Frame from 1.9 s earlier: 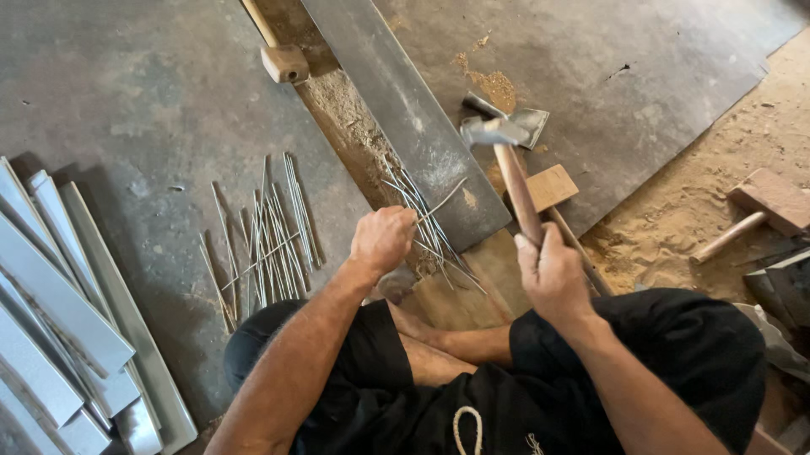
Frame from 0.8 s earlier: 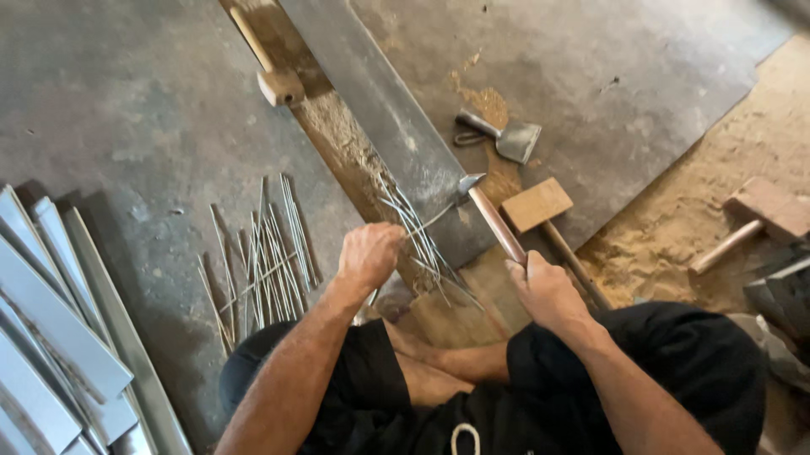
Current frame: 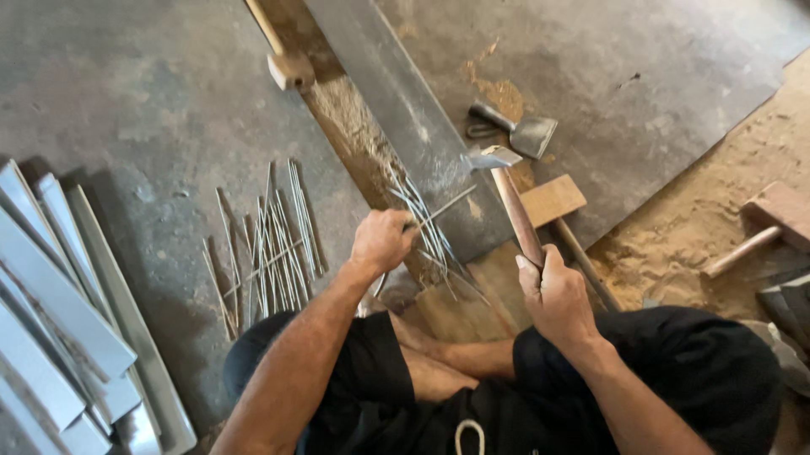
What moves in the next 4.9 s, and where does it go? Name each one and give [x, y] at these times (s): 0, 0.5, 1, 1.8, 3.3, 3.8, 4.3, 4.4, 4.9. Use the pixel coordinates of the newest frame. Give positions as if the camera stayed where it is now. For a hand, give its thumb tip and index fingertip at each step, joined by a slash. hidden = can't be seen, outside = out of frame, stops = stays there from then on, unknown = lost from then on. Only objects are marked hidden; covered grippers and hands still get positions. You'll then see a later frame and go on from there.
metal hammer with wooden handle: [515, 211] [520, 203] [489, 232] [486, 183] [518, 195] [513, 235] [505, 302] stops
thin metal rod: [440, 210] [440, 210] [430, 214] [457, 222] [440, 205] [385, 218] [333, 230] stops
thin metal rod: hidden hidden hidden hidden hidden [391, 259] [382, 251] [380, 248] [398, 166]
left hand: [420, 229]/[414, 229] [413, 229]/[411, 231] [422, 226]/[421, 226] [442, 232]/[430, 191] [439, 241]/[437, 244] [388, 229]/[388, 225] [369, 280]/[362, 265] [364, 277]/[360, 263] [377, 205]/[379, 207]
right hand: [523, 257]/[539, 257] [531, 251]/[547, 259] [511, 280]/[531, 277] [470, 243]/[482, 242] [520, 236]/[533, 238] [508, 248]/[505, 275] outside outside outside

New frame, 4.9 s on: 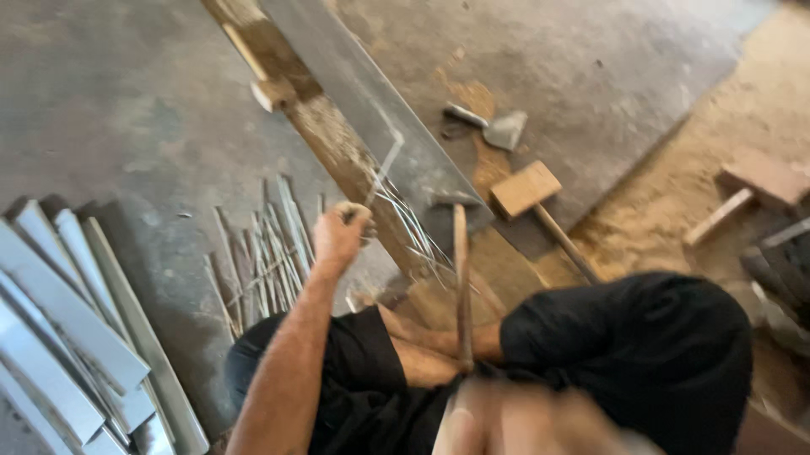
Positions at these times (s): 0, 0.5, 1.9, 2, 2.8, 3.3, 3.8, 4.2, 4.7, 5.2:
metal hammer with wooden handle: [462, 268] [490, 217] [480, 197] [480, 196] [452, 179] [477, 161] [490, 177] [485, 186] [482, 192] [503, 171]
thin metal rod: [383, 172] [414, 196] [416, 198] [422, 194] [453, 206] [457, 196] [431, 210] [432, 207] [433, 204] [432, 190]
left hand: [367, 210]/[370, 212] [389, 220]/[386, 221] [395, 217]/[396, 217] [399, 216]/[399, 215] [423, 241]/[435, 234] [434, 256]/[438, 248] [416, 254]/[414, 250] [417, 250]/[417, 251] [421, 240]/[420, 239] [417, 228]/[418, 230]
right hand: outside/[515, 440] [502, 268]/[515, 255] [502, 241]/[519, 238] [501, 239]/[518, 233] [457, 244]/[464, 226] [447, 212]/[463, 208] [502, 222]/[518, 219] [502, 229]/[519, 226] [502, 238]/[522, 241] [506, 223]/[521, 223]

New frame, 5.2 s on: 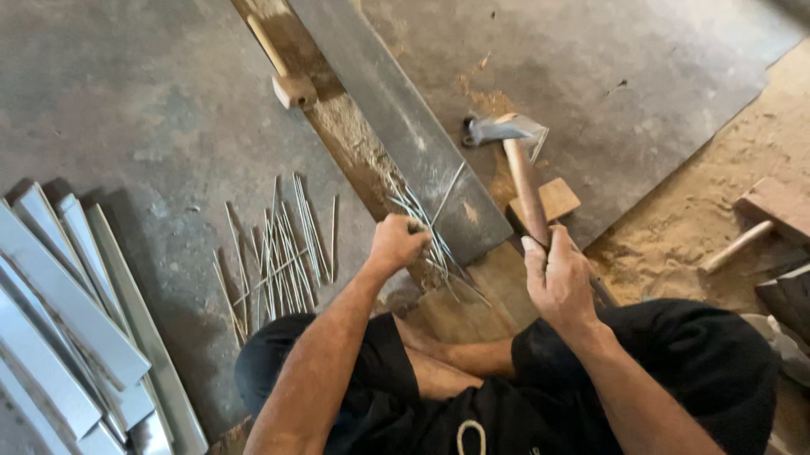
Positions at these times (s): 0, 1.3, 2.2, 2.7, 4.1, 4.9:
metal hammer with wooden handle: [525, 187] [495, 189] [490, 198] [498, 175] [499, 235] [507, 229]
left hand: [428, 236]/[429, 237] [439, 244]/[435, 247] [427, 256]/[424, 256] [427, 253]/[426, 257] [374, 238]/[384, 230] [383, 284]/[387, 274]
right hand: [523, 239]/[538, 240] [506, 233]/[526, 238] [502, 225]/[523, 230] [502, 214]/[516, 224] [506, 270]/[518, 274] [512, 262]/[508, 270]

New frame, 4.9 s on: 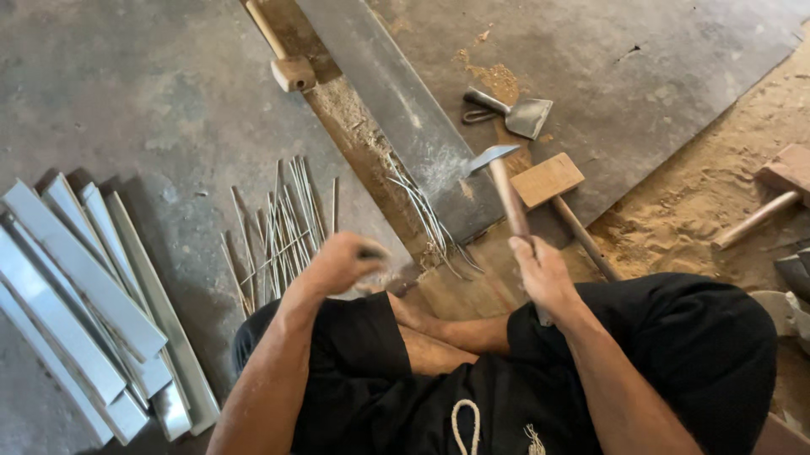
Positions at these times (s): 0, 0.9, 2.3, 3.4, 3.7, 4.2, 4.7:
metal hammer with wooden handle: [511, 207] [537, 163] [515, 183] [518, 194] [528, 178] [508, 188] [529, 213]
thin metal rod: hidden [447, 198] [443, 196] [447, 187] [446, 190] [442, 193] [418, 179]
left hand: [386, 264]/[389, 254] [419, 221]/[422, 219] [415, 223]/[414, 219] [425, 210]/[424, 210] [421, 217]/[423, 214] [422, 214]/[423, 210] [403, 181]/[402, 177]
right hand: [515, 241]/[513, 249] [544, 216]/[555, 215] [528, 229]/[547, 233] [528, 236]/[544, 227] [533, 220]/[546, 210] [523, 228]/[545, 231] [536, 251]/[548, 255]

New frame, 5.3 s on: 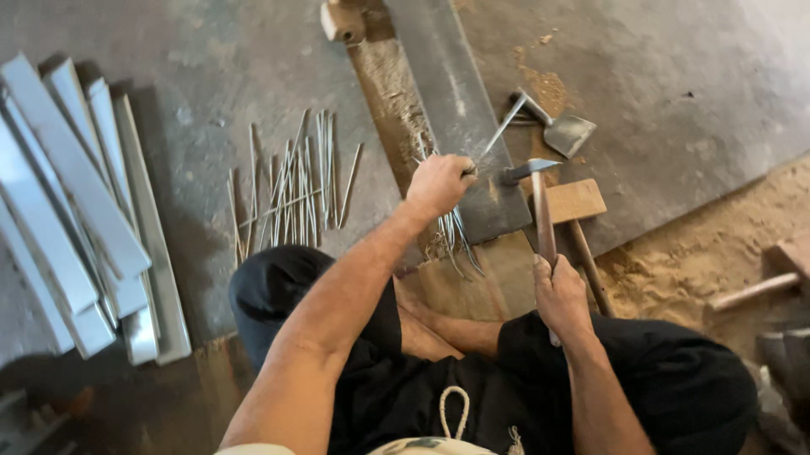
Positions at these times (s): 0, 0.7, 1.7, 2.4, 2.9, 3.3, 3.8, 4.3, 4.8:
metal hammer with wooden handle: [543, 222] [563, 199] [570, 161] [542, 219] [526, 231] [522, 226] [521, 224] [535, 213] [531, 189]
thin metal rod: [497, 134] [476, 176] [476, 176] [348, 145] [341, 172] stops
thin metal rod: hidden hidden hidden hidden hidden [443, 226] [438, 240] [438, 188] [456, 190]
left hand: [478, 174]/[471, 169] [473, 212]/[466, 215] [476, 212]/[471, 216] [359, 178]/[355, 186] [448, 244]/[444, 240] [444, 258]/[439, 256] [444, 259]/[440, 262] [414, 213]/[406, 209] [405, 214]/[406, 216]
right hand: [538, 255]/[547, 267] [556, 258]/[558, 261] [555, 217]/[561, 225] [538, 244]/[534, 264] [523, 259]/[516, 277] [517, 254]/[511, 274] [518, 248]/[513, 270] [530, 251]/[531, 265] [539, 236]/[551, 243]

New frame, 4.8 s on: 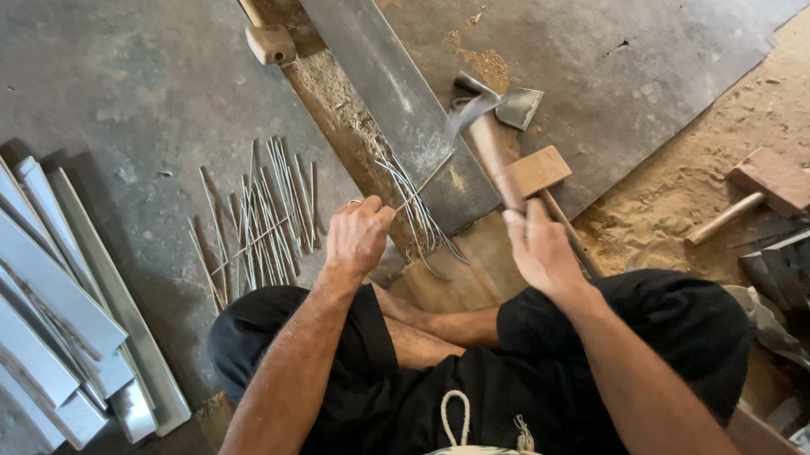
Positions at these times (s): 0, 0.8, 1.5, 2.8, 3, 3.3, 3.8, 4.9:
metal hammer with wooden handle: [496, 167] [498, 190] [503, 178] [500, 171] [500, 171] [456, 171] [502, 114] [519, 148]
thin metal rod: [424, 185] [432, 190] [433, 183] [432, 178] [432, 180] [455, 228] [473, 174] [434, 171]
left hand: [379, 220]/[381, 222] [388, 219]/[390, 221] [399, 209]/[398, 204] [388, 207]/[395, 208] [396, 211]/[404, 205] [429, 234]/[441, 223] [447, 236]/[448, 227] [427, 214]/[428, 216]
right hand: [514, 211]/[527, 216] [514, 236]/[536, 243] [518, 220]/[534, 225] [518, 216]/[534, 222] [504, 218]/[523, 224] [458, 239]/[462, 220] [464, 175]/[486, 172] [508, 206]/[516, 209]

